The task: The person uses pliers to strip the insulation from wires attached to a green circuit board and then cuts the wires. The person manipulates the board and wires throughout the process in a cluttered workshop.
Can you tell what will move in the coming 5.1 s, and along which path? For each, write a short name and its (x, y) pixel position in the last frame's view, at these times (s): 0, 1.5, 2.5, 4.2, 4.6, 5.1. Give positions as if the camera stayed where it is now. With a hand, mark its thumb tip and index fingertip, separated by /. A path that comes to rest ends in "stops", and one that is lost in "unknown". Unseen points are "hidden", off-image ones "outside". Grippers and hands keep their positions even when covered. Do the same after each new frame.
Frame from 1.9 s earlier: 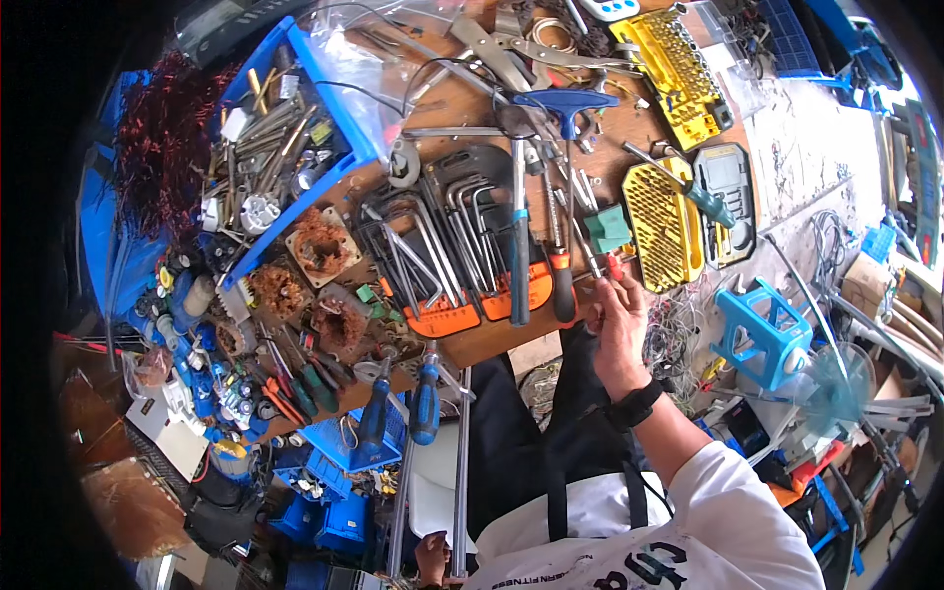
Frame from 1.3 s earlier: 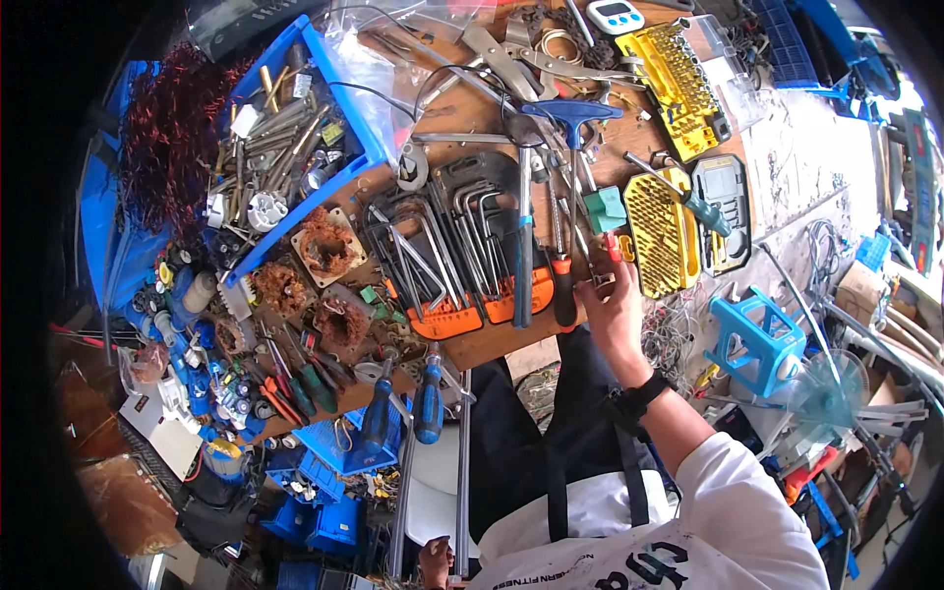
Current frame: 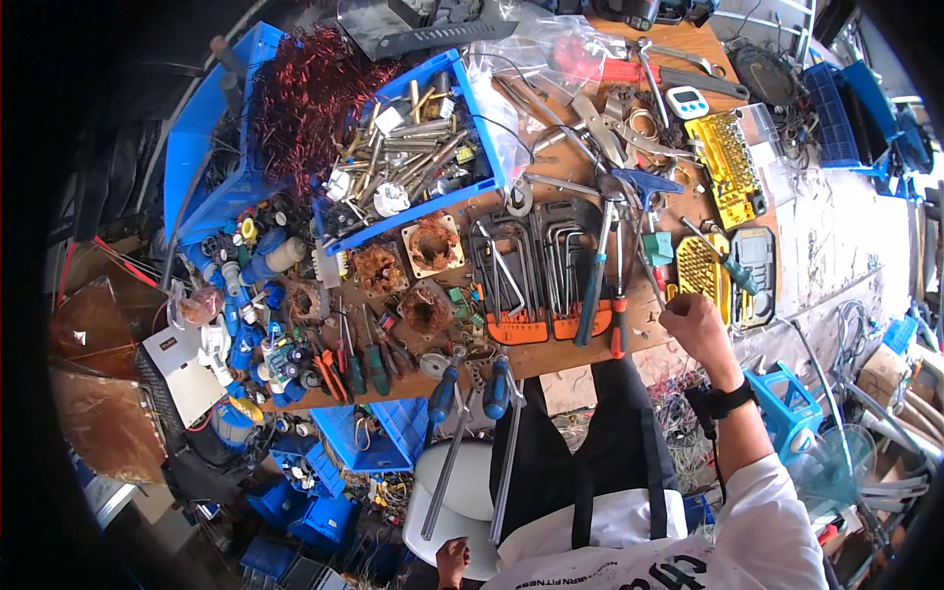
silver T-handle socket wrench: (652, 279) hidden (741, 468) (692, 402) stops
right hand: (664, 316)/(669, 316) outside (736, 497)/(731, 469) (715, 424)/(699, 416) stops

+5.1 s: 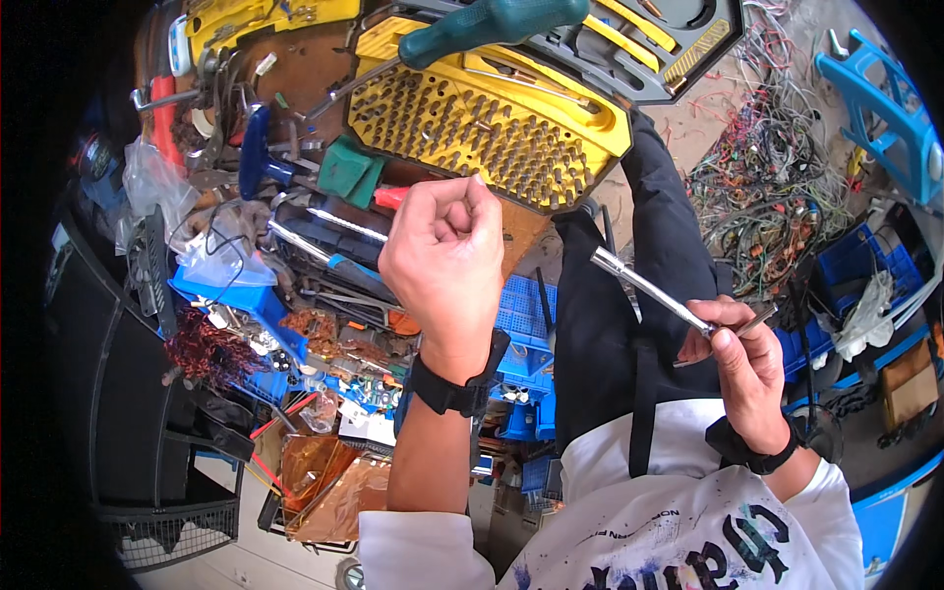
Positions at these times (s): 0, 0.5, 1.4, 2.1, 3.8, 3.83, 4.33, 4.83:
silver T-handle socket wrench: (661, 298) (661, 297) (660, 293) (660, 291) (659, 307) (663, 303) (675, 289) (675, 283)
left hand: (476, 184)/(470, 193) (473, 188)/(468, 194) (543, 210)/(537, 203) (552, 206)/(544, 203) (569, 258)/(561, 255) (564, 256)/(556, 252) (545, 233)/(535, 230) (537, 215)/(528, 210)

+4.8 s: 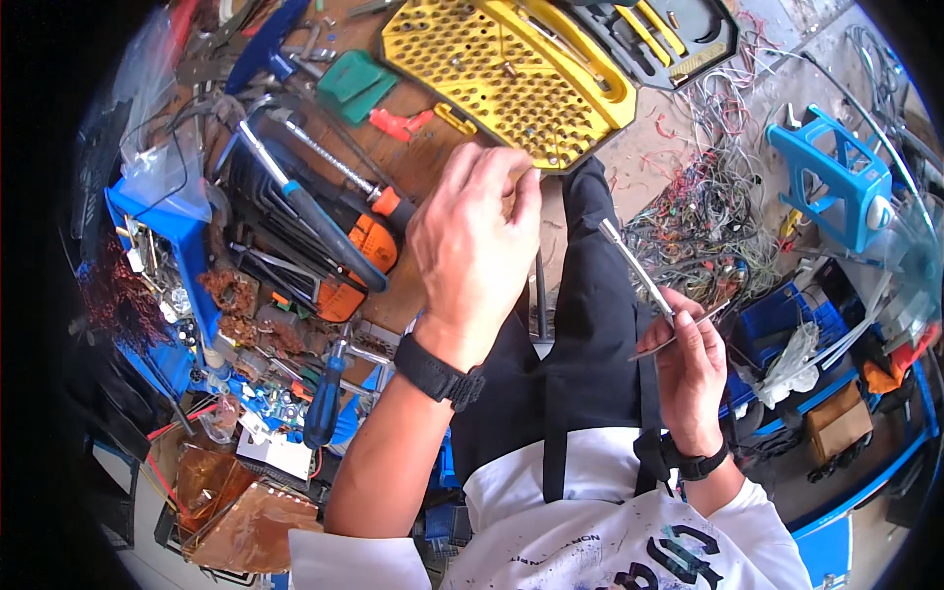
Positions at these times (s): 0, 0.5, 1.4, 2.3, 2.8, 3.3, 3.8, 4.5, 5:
silver T-handle socket wrench: (643, 276) (645, 274) (668, 256) (666, 252) stops
left hand: (528, 176)/(521, 168) (518, 185)/(513, 174) (519, 179)/(513, 184) (509, 170)/(501, 170) (507, 177)/(503, 172) (493, 168)/(488, 165) (502, 160)/(498, 166) (475, 149)/(463, 144) (469, 148)/(464, 149)
right hand: (689, 314)/(663, 293) (690, 307)/(664, 290) (715, 289)/(687, 272) (716, 284)/(686, 269) (713, 280)/(684, 267) unknown

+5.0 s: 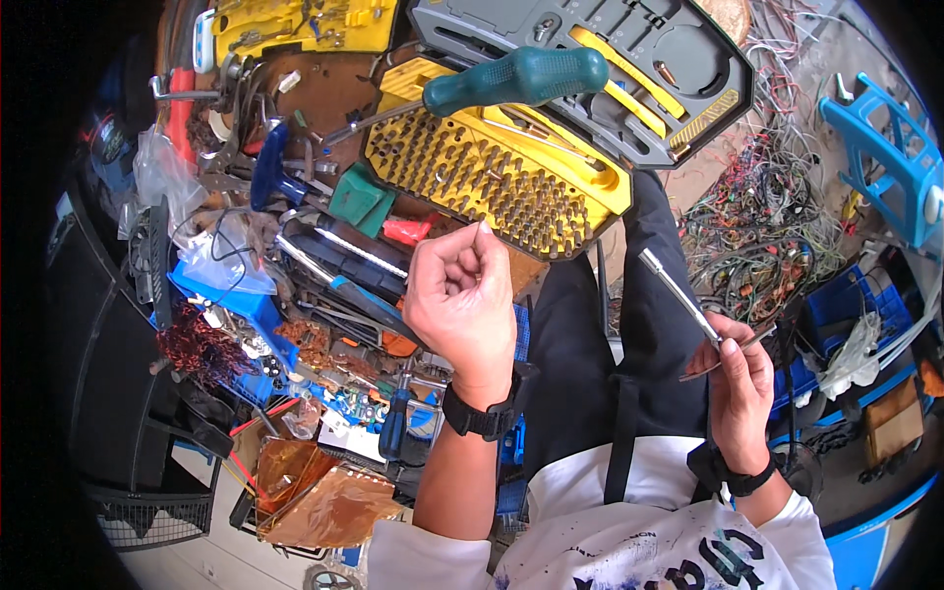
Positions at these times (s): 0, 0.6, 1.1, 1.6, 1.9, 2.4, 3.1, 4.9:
silver T-handle socket wrench: (686, 302) (714, 527) outside outside outside outside hidden (853, 459)
small metal screwdriver bit: (485, 218) outside hidden outside outside outside outside (385, 294)
left hand: (481, 233)/(475, 238) (345, 586)/(360, 575) unknown
right hand: (731, 339)/(708, 319) (783, 562)/(748, 537) unknown

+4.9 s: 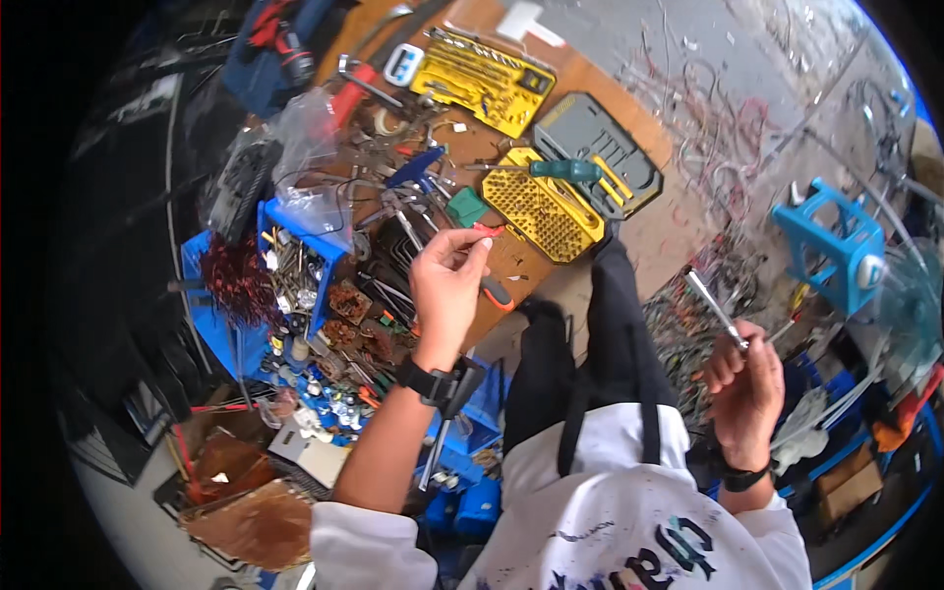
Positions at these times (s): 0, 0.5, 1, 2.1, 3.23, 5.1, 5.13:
silver T-handle socket wrench: (720, 313) (690, 300) (681, 298) (667, 299) (668, 305) (537, 249) (512, 246)
small metal screwdriver bit: (496, 235) (526, 236) (531, 236) (533, 236) hidden hidden hidden
left hand: (488, 242)/(485, 236) (520, 244)/(518, 236) (523, 244)/(523, 234) (525, 244)/(526, 238) (530, 245)/(531, 237) (509, 240)/(537, 243) (483, 232)/(514, 236)
right hand: (761, 339)/(734, 326) (730, 310)/(707, 305) (723, 307)/(699, 303) (717, 310)/(693, 309) (713, 313)/(689, 311) (625, 273)/(608, 258) (625, 270)/(610, 253)

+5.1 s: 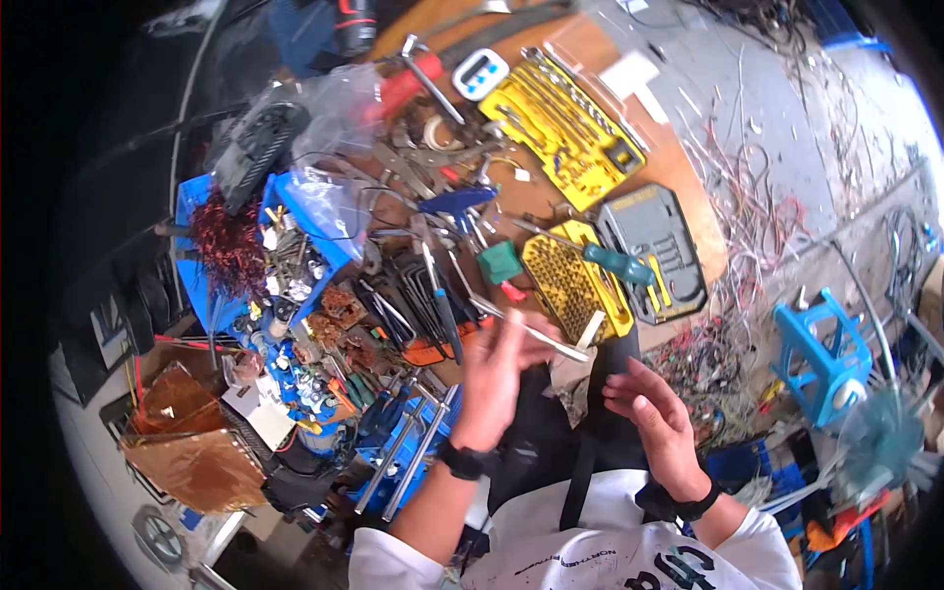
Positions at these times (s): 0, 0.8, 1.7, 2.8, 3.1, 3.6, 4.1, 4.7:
green circuit board with capacitors: hidden hidden (332, 399) (329, 369) (328, 359) (276, 417) (247, 497) (248, 481)
left hand: (512, 314)/(541, 322) (300, 390)/(298, 370) (385, 476)/(385, 473) (330, 379)/(333, 377) (333, 371)/(334, 372) (271, 425)/(271, 420) (246, 504)/(240, 494) (227, 506)/(223, 493)
right hand: (642, 393)/(629, 363) (674, 448)/(655, 431) (329, 562)/(318, 538) (317, 556)/(318, 548) (323, 560)/(326, 551) (301, 528)/(300, 519) (249, 529)/(245, 501) (242, 516)/(238, 494)

